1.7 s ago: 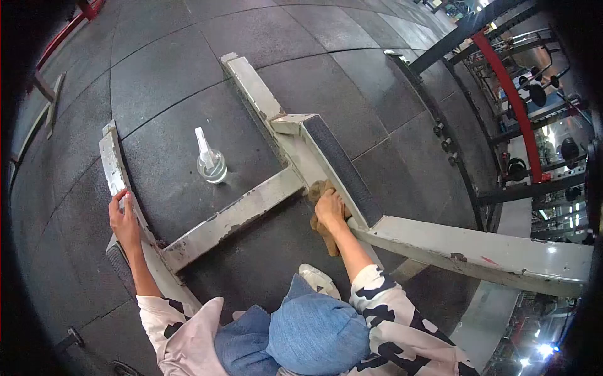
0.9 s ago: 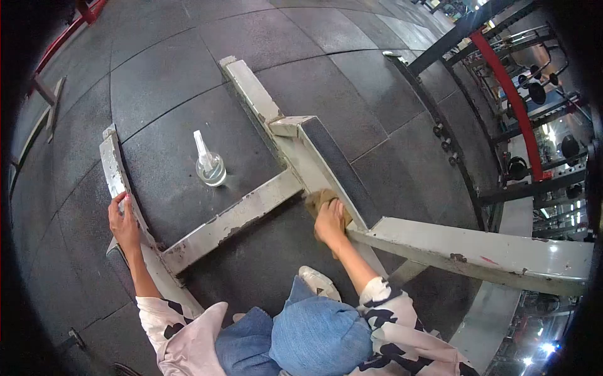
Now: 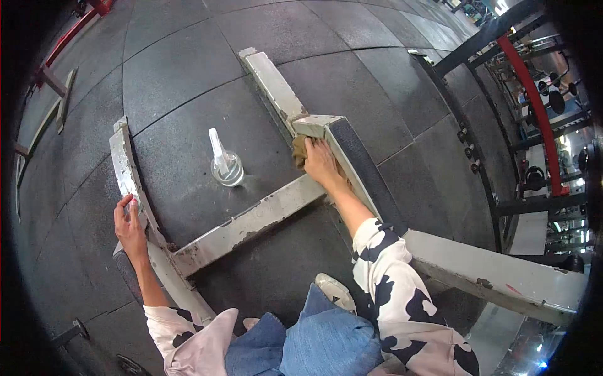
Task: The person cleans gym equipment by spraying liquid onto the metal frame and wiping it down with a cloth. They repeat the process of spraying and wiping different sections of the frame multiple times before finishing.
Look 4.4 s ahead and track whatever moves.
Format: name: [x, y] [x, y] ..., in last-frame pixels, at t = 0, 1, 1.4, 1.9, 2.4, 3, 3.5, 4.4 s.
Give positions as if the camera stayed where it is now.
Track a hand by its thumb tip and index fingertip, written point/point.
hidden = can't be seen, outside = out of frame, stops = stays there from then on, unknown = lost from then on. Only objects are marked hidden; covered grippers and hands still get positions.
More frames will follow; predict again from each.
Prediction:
brown cleaning cloth: [304, 152] [342, 202] [326, 260] [308, 282] [331, 286] [327, 233] [329, 227] [321, 206]
left hand: [131, 200]/[130, 195] [130, 202]/[130, 197] [198, 204]/[194, 195] [299, 278]/[294, 271] [293, 260]/[288, 261] [285, 250]/[284, 234] [284, 246]/[282, 229] [160, 194]/[161, 190]
right hand: [311, 154]/[308, 137] [329, 202]/[333, 179] [315, 252]/[317, 237] [328, 283]/[332, 270] [351, 292]/[336, 277] [344, 212]/[356, 209] [347, 215]/[359, 208] [322, 195]/[321, 182]

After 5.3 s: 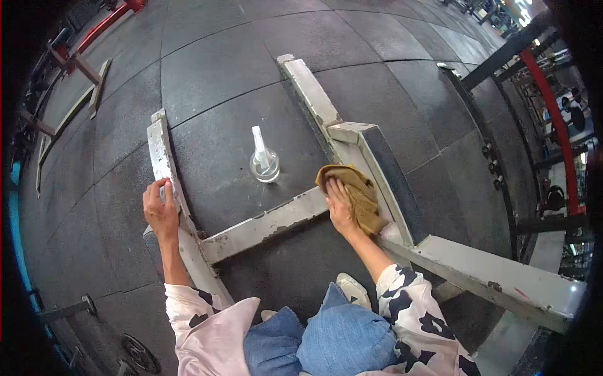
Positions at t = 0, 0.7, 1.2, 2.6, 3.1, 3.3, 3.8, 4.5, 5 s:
brown cleaning cloth: [352, 196] [306, 216] [299, 216] [304, 265] stops
clear spray bottle: [264, 160] [264, 160] [264, 160] [322, 213] [370, 282] [371, 284] [346, 275] [291, 323] [375, 307]
left hand: [166, 183]/[166, 182] [152, 199]/[150, 199] [204, 252]/[198, 247] [214, 301]/[182, 295] [211, 303]/[179, 302] [208, 302]/[177, 302] [208, 301]/[176, 301] [198, 303]/[174, 301] [200, 303]/[175, 303]
right hand: [328, 197]/[329, 184] [284, 236]/[275, 220] [265, 243]/[256, 232] [328, 195]/[325, 181] [377, 237]/[365, 241] [374, 237]/[364, 240] [332, 238]/[330, 245] [249, 307]/[264, 304] [377, 282]/[384, 269]

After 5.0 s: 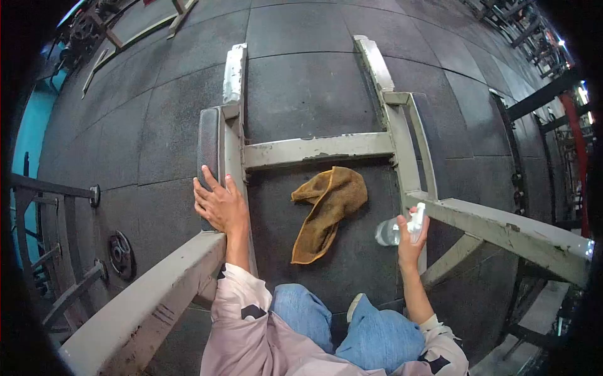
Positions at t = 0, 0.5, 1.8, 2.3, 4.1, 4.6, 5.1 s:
brown cleaning cloth: [328, 205] [328, 205] [365, 160] [345, 166] [272, 178] [251, 168] [255, 176]
left hand: [227, 177]/[203, 167] [226, 177]/[204, 168] outside [156, 355]/[94, 321] [114, 349]/[100, 311] [149, 348]/[95, 324] [151, 346]/[100, 305]
right hand: [399, 218]/[407, 211] [385, 259]/[400, 246] [371, 138]/[395, 132] [348, 148]/[361, 131] [243, 165]/[238, 148] [228, 144]/[225, 132] [231, 156]/[223, 145]

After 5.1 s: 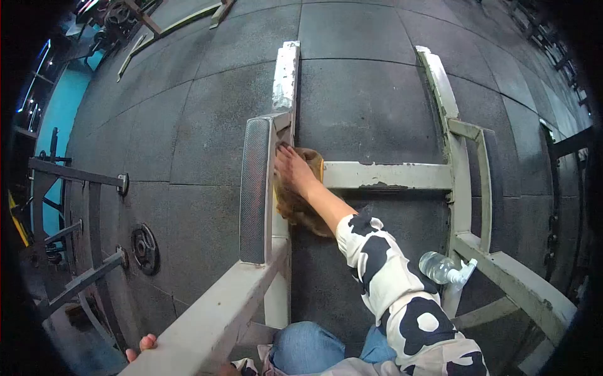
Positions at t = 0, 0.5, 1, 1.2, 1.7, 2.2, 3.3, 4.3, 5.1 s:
brown cleaning cloth: [301, 193] [301, 189] [300, 195] [300, 201] [305, 220] [302, 220] [303, 220] [312, 235] [339, 224]
left hand: outside/[129, 362] outside/[128, 360] outside/[125, 359] outside/[125, 362] outside/[125, 356] outside/[132, 368] outside/[131, 370] outside/[124, 350] outside/[123, 350]
right hand: [277, 170]/[270, 157] [283, 161]/[280, 139] [284, 163]/[277, 145] [281, 182]/[272, 167] [285, 226]/[272, 215] [274, 204]/[266, 193] [270, 219]/[257, 208] [285, 239]/[276, 227] [362, 193]/[354, 185]

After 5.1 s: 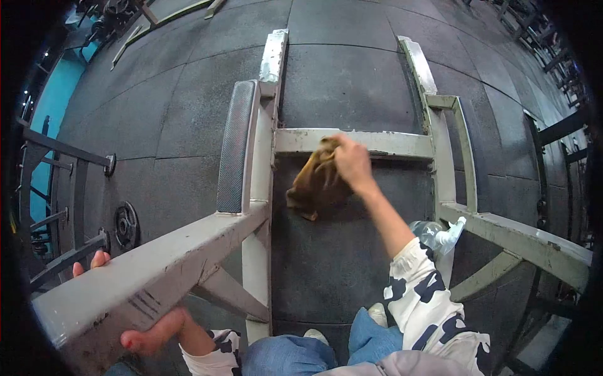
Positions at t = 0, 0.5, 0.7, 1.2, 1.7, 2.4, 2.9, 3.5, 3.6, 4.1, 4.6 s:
brown cleaning cloth: [319, 180] [348, 170] [328, 170] [306, 168] [331, 167] [379, 176] [392, 177] [404, 179] stops
left hand: [119, 335]/[74, 274] [88, 319]/[72, 277] [110, 333]/[67, 282] [96, 329]/[72, 275] [121, 325]/[74, 267] [117, 321]/[82, 256] [114, 317]/[82, 258] [109, 306]/[76, 256] [109, 307]/[75, 257] [114, 309]/[73, 262] [123, 325]/[64, 281]
right hand: [341, 149]/[333, 143] [346, 148]/[345, 131] [311, 147]/[309, 131] [280, 156]/[268, 144] [312, 153]/[300, 139] [374, 155]/[365, 133] [395, 154]/[385, 133] [414, 153]/[405, 134] [416, 154]/[407, 134] [423, 152]/[420, 130] [415, 144]/[415, 137]

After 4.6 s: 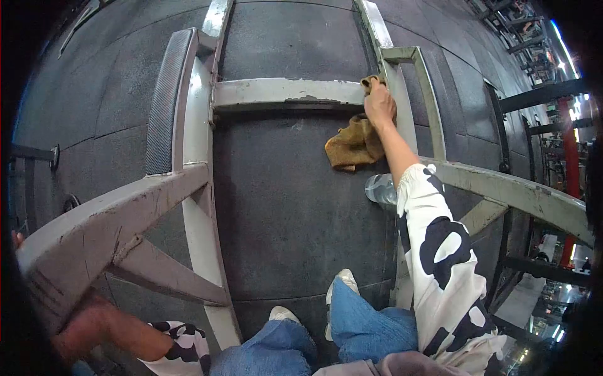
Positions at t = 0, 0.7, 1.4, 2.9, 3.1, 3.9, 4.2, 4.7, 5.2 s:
brown cleaning cloth: [363, 130] [332, 117] [267, 125] [284, 136] [288, 136] [342, 136] [346, 127] [353, 213] [498, 258]
right hand: [372, 93]/[371, 86] [302, 107]/[297, 84] [217, 133]/[199, 118] [231, 138]/[219, 113] [233, 136]/[225, 115] [310, 117]/[308, 112] [329, 107]/[328, 98] [397, 198]/[386, 171] [537, 264]/[538, 245]

